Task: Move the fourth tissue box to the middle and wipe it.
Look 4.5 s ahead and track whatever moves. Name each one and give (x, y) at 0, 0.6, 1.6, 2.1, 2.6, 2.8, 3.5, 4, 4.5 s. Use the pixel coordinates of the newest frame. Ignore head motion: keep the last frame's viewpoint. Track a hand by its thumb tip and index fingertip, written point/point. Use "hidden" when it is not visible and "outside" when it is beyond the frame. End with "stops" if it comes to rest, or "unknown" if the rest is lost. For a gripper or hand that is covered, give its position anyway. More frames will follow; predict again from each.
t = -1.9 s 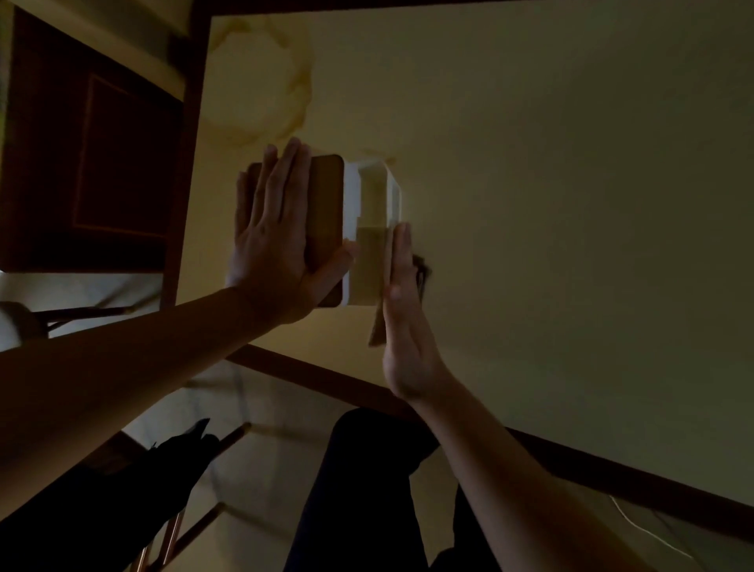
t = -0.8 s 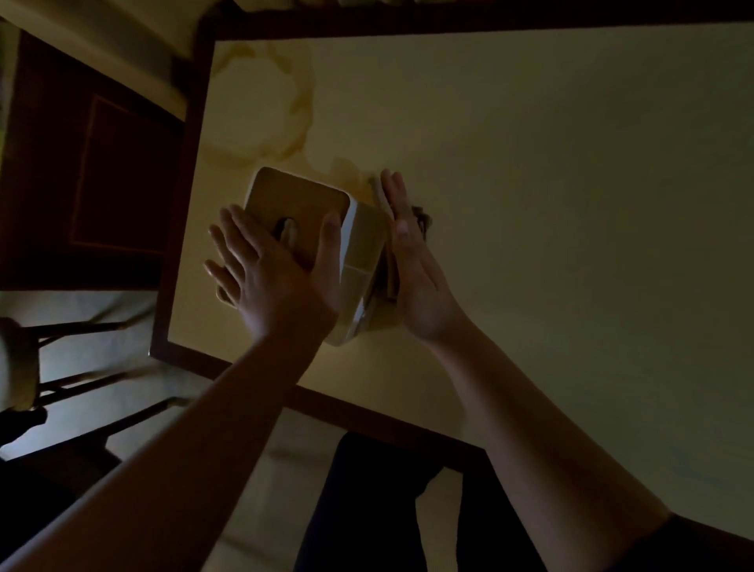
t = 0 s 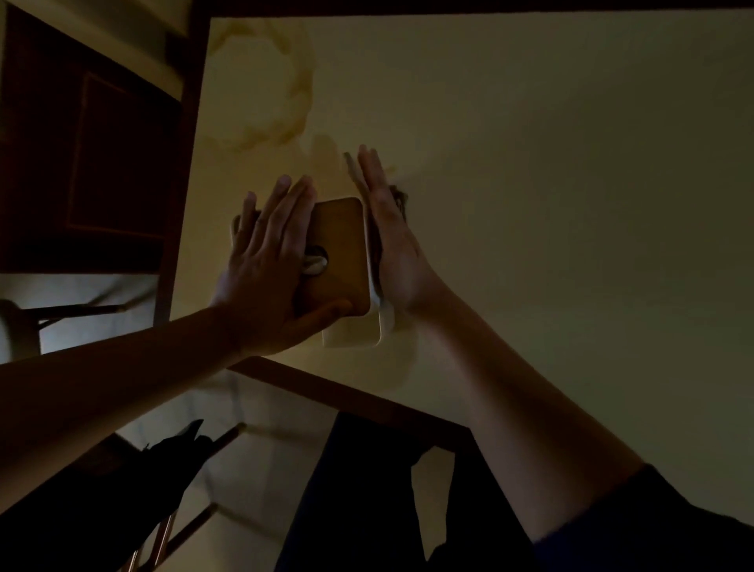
folded brown cloth: (375, 215) (382, 249) (378, 218) (379, 334) (375, 213) (384, 300) (374, 211) (381, 266) (375, 195)
left hand: (356, 300)/(306, 188) (354, 298)/(306, 190) (355, 298)/(306, 189) (352, 297)/(305, 189) (353, 296)/(306, 189) (353, 298)/(304, 188) (355, 300)/(306, 189) (354, 296)/(304, 187) (324, 232)/(214, 192)
right hand: (366, 182)/(360, 150) (369, 246)/(374, 198) (363, 197)/(373, 151) (376, 348)/(382, 278) (361, 197)/(370, 160) (369, 307)/(380, 244) (363, 188)/(359, 158) (370, 264)/(380, 206) (374, 169)/(368, 151)

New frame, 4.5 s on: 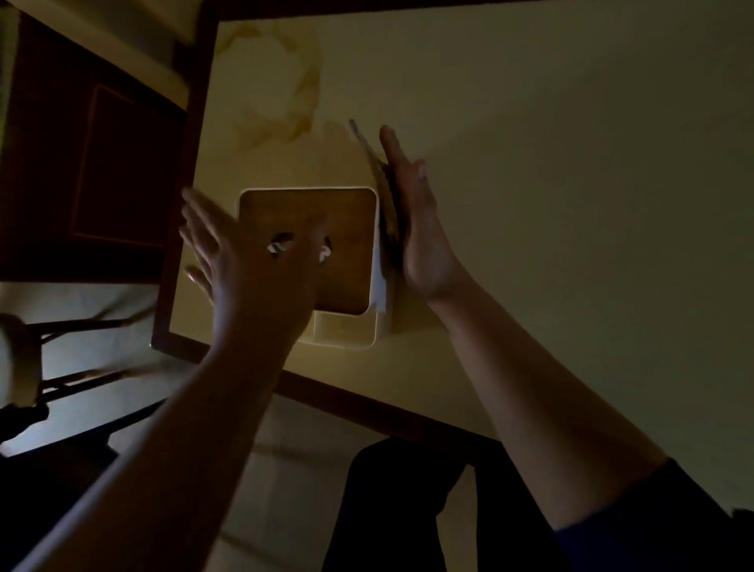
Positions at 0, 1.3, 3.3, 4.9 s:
white tissue box with wooden lid: (312, 259) (324, 264) (336, 262) (333, 264)
folded brown cloth: (386, 186) (387, 197) (407, 320) (401, 309)
left hand: (333, 223)/(218, 185) (375, 261)/(312, 175) stops
right hand: (387, 153)/(378, 143) (372, 175)/(376, 150) (400, 327)/(395, 263) (383, 339)/(395, 265)

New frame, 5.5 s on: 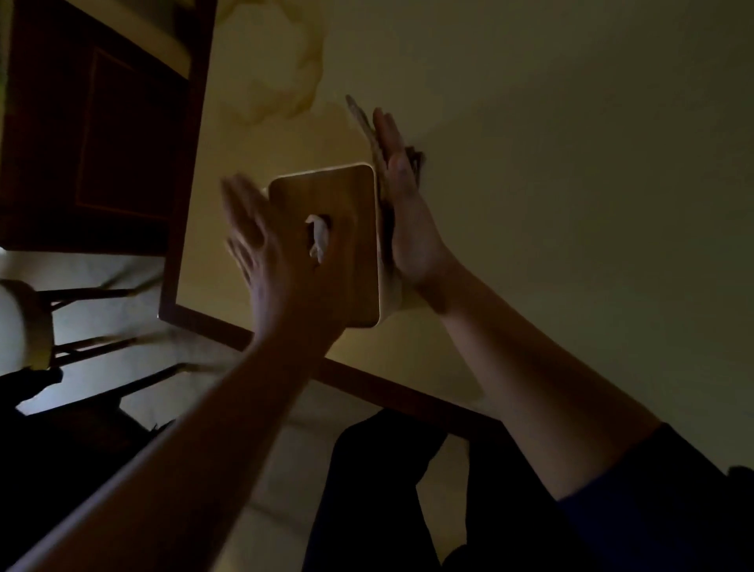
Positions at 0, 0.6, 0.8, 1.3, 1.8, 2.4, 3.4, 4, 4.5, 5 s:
white tissue box with wooden lid: (328, 245) (323, 256) (318, 262) (318, 262) (322, 261) (326, 258) (319, 256) stops
folded brown cloth: (382, 160) (403, 264) (401, 242) (395, 240) (393, 178) (410, 286) (401, 210) (407, 293) (369, 141) (399, 280)
left hand: (346, 215)/(245, 172) (372, 291)/(321, 189) (374, 300)/(328, 196) (374, 301)/(328, 195) (373, 300)/(329, 195) (371, 297)/(328, 191) (370, 292)/(325, 190) stops
right hand: (376, 145)/(375, 124) (393, 288)/(385, 230) (392, 260)/(388, 200) (381, 261)/(383, 203) (361, 173)/(365, 151) (381, 303)/(392, 239) (376, 216)/(378, 167) (380, 312)/(390, 247) (337, 137)/(360, 103) (383, 291)/(390, 233)

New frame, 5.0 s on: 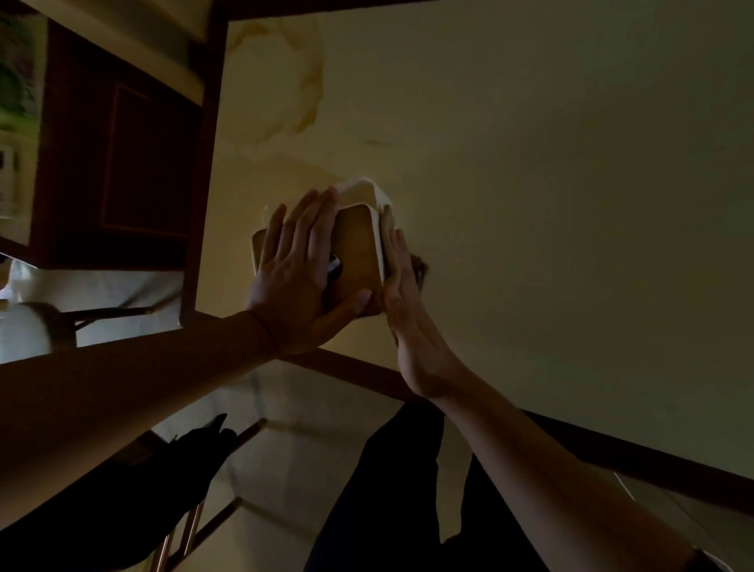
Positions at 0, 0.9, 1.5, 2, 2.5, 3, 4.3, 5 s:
white tissue box with wooden lid: (326, 252) (321, 257) (328, 277) (274, 298) (283, 289) (221, 284) (201, 283) (219, 287)
folded brown cloth: (397, 267) (396, 288) (573, 273) (461, 371) (451, 370) (451, 370) (426, 353) (223, 317)
left hand: (371, 281)/(328, 196) (371, 284)/(330, 196) (328, 352)/(370, 235) (296, 352)/(322, 238) (322, 299)/(308, 211) (234, 273)/(215, 192) (215, 276)/(236, 219) (214, 269)/(229, 216)
right hand: (384, 281)/(389, 229) (386, 301)/(392, 249) (576, 312)/(593, 293) (388, 358)/(444, 327) (336, 339)/(371, 274) (199, 334)/(247, 247) (425, 351)/(436, 328) (274, 308)/(258, 275)

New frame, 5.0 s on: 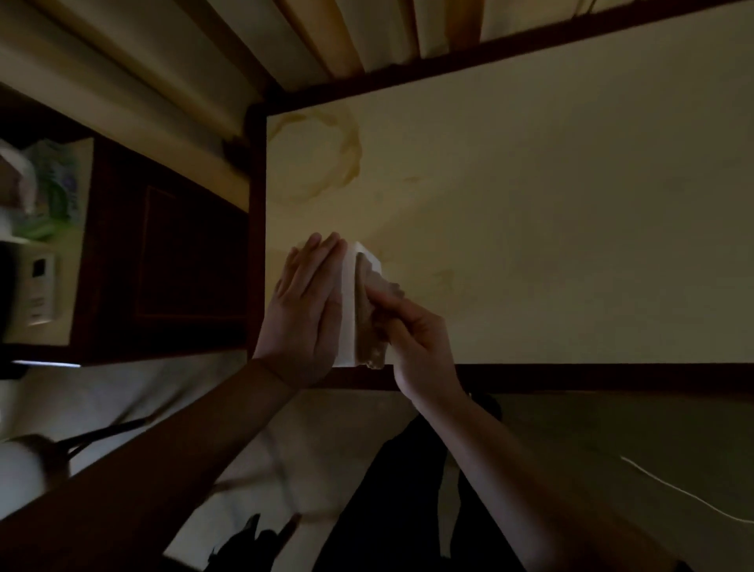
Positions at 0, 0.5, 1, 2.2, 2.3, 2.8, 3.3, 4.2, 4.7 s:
folded brown cloth: (373, 310) (376, 312) (382, 272) (380, 318) (378, 327) (375, 269) (370, 329) (372, 334) (381, 292)
right hand: (381, 318)/(363, 291) (359, 327)/(363, 280) (373, 277)/(372, 237) (367, 326)/(377, 286) (363, 335)/(373, 292) (364, 274)/(370, 235) (359, 339)/(365, 292) (361, 341)/(376, 297) (371, 293)/(380, 258)

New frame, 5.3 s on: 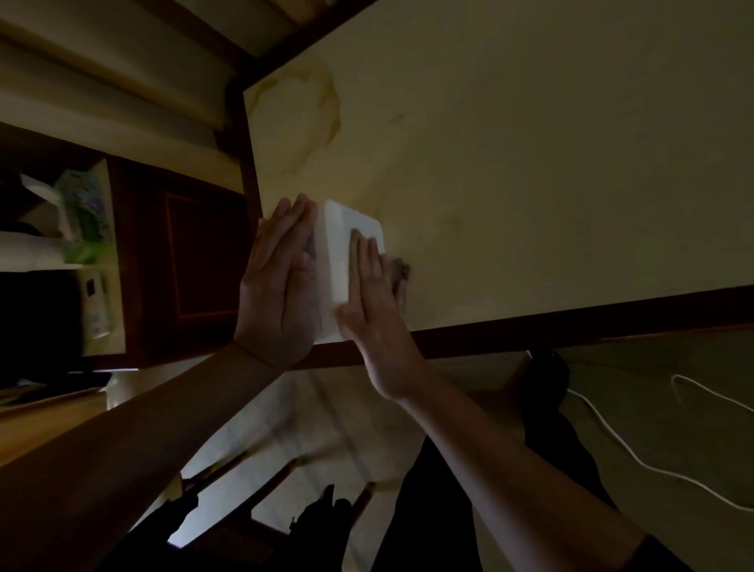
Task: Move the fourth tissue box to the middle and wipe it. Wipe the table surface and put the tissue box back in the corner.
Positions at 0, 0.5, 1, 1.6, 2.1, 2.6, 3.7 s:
white tissue box with wooden lid: (324, 271) (322, 266) (323, 277) (307, 280) (342, 275) (403, 239) (529, 65)
folded brown cloth: (372, 280) (364, 327) (618, 165) (613, 236) stops
left hand: (298, 249)/(305, 207) (306, 250)/(308, 205) (310, 255)/(310, 206) (255, 239)/(232, 187) (292, 266)/(295, 249) (353, 219)/(337, 204) (418, 285)/(395, 231)
right hand: (335, 295)/(365, 240) (338, 345)/(344, 281) (604, 190)/(625, 154) (304, 298)/(298, 220) (300, 325)/(327, 206) (390, 263)/(470, 150) (617, 233)/(625, 159)

